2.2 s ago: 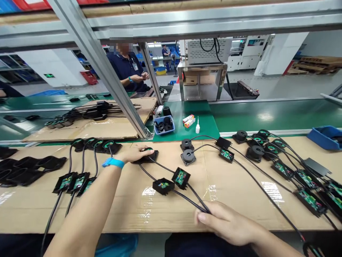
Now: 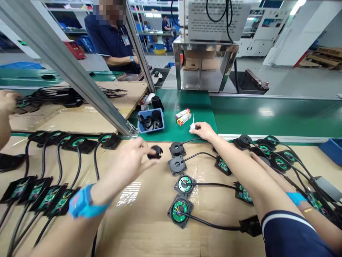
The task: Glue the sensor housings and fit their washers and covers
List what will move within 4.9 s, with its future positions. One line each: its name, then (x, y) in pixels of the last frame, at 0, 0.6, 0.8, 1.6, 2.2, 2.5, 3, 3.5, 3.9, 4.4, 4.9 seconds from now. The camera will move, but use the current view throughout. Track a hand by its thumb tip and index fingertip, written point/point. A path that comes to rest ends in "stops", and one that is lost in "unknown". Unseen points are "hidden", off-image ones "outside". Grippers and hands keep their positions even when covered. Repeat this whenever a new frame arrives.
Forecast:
black sensor housing with cable and circuit box: (180, 211) (180, 211) (180, 211) (182, 220) (183, 248) (182, 255) outside outside outside outside outside
dark slotted round cover: (156, 152) (159, 207) stops
dark slotted round cover: (156, 152) (160, 186) stops
small white glue bottle: (193, 127) (204, 148) (219, 194) (217, 195) (231, 212) (225, 200) outside outside outside outside outside
left hand: (158, 159)/(155, 153) (159, 217)/(154, 214) (171, 234)/(161, 213) (185, 228)/(183, 220) outside outside outside outside outside outside outside
right hand: (189, 128)/(191, 126) (201, 146)/(200, 145) (222, 193)/(215, 186) (221, 198)/(218, 186) (240, 204)/(231, 198) (234, 188)/(223, 187) outside outside outside outside outside

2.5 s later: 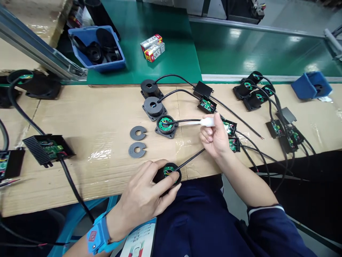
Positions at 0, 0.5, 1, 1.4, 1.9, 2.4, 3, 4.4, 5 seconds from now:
black sensor housing with cable and circuit box: (168, 175) (174, 183) (176, 183) (175, 181) (175, 180) (175, 180) (174, 180) (180, 177) (173, 162)
small white glue bottle: (208, 122) (228, 168) (222, 172) (223, 174) (223, 173) (225, 171) (232, 168) (209, 162) (216, 118)
left hand: (175, 180)/(178, 175) (177, 186)/(172, 189) (179, 188)/(171, 196) (179, 188)/(169, 197) (179, 186)/(168, 196) (179, 185)/(169, 193) (183, 187)/(170, 176) (183, 188)/(171, 173) (170, 145)/(154, 124)
right hand: (218, 111)/(206, 120) (222, 169)/(216, 163) (212, 181)/(209, 170) (213, 183)/(210, 172) (217, 180)/(211, 169) (218, 178)/(212, 167) (229, 173)/(219, 164) (195, 170)/(198, 163) (216, 108)/(210, 120)

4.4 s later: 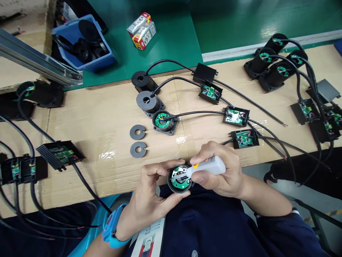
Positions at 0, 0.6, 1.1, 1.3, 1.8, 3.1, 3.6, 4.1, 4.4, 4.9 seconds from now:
black sensor housing with cable and circuit box: (180, 179) (173, 161) stops
black sensor housing with cable and circuit box: (164, 121) (164, 121) (156, 130) (157, 132) (157, 133) (167, 137) (168, 138) (167, 138) (169, 137) (169, 129)
small white glue bottle: (207, 168) (220, 112) (211, 108) (206, 112) (201, 118) (192, 125) (190, 123) (191, 123) (194, 121) (205, 67)
left hand: (184, 190)/(167, 177) (167, 144)/(148, 122) (162, 136)/(150, 122) (161, 136)/(151, 125) (160, 136)/(151, 126) (172, 145)/(168, 121) (172, 146)/(169, 122) (172, 146)/(169, 122) (172, 144)/(169, 122) (123, 132)/(125, 122)
right hand: (188, 180)/(194, 168) (214, 94)/(210, 111) (203, 94)/(199, 106) (194, 103)/(193, 109) (184, 115)/(186, 113) (171, 127)/(176, 117) (166, 118)/(175, 115) (169, 119)/(176, 114) (174, 115)/(180, 112) (195, 67)/(200, 62)

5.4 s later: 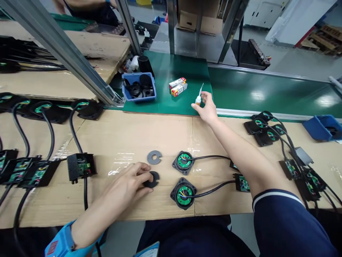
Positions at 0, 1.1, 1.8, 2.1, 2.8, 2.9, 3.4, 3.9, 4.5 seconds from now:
black sensor housing with cable and circuit box: (183, 193) (187, 193) (190, 191) (190, 191) (188, 197) (187, 195) stops
dark slotted round cover: (151, 179) (161, 200) (190, 190) (189, 191) (188, 198) (187, 196) stops
dark slotted round cover: (154, 157) (154, 157) (154, 157) (154, 157) (154, 157) (154, 157) (154, 157) (154, 157) (190, 150)
left hand: (150, 182)/(149, 182) (157, 206)/(159, 206) (192, 207)/(198, 185) (189, 209)/(199, 190) (189, 207)/(197, 185) (186, 205)/(196, 186) (189, 186)/(189, 176) (165, 170)/(162, 154) (192, 165)/(190, 143)
right hand: (192, 101)/(201, 93) (211, 193)/(210, 190) (210, 193)/(210, 188) (198, 228)/(198, 215) (190, 213)/(194, 211) (191, 212)/(194, 209) stops

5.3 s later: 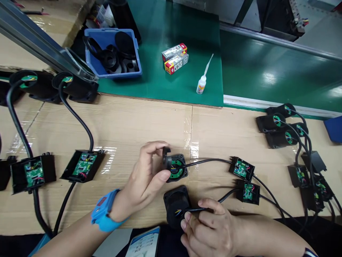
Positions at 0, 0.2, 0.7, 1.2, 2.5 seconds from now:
black sensor housing with cable and circuit box: (177, 206) (177, 205) (178, 206) (178, 208) (183, 211)
dark slotted round cover: (166, 158) (166, 169) (175, 167) stops
left hand: (168, 171)/(167, 146) (169, 176)/(169, 155) (187, 179)/(183, 156) (183, 183)/(184, 159) (169, 170)/(180, 176)
right hand: (185, 232)/(184, 229) (183, 232)/(184, 229) (181, 235)/(183, 227) (186, 237)/(185, 200) outside/(191, 229)

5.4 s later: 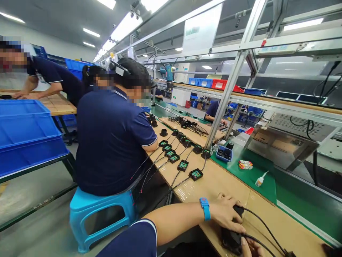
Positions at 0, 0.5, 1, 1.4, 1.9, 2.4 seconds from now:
black sensor housing with cable and circuit box: (232, 240) (235, 235) (238, 231) (238, 229) (238, 225) (241, 225)
dark slotted round cover: (231, 238) (235, 235) (237, 231) (238, 229) (238, 226) (241, 226)
left hand: (247, 234)/(240, 228) (245, 228)/(249, 231) (244, 227)/(242, 230) (242, 225)/(240, 229) (241, 230)/(235, 219) (241, 230)/(244, 212)

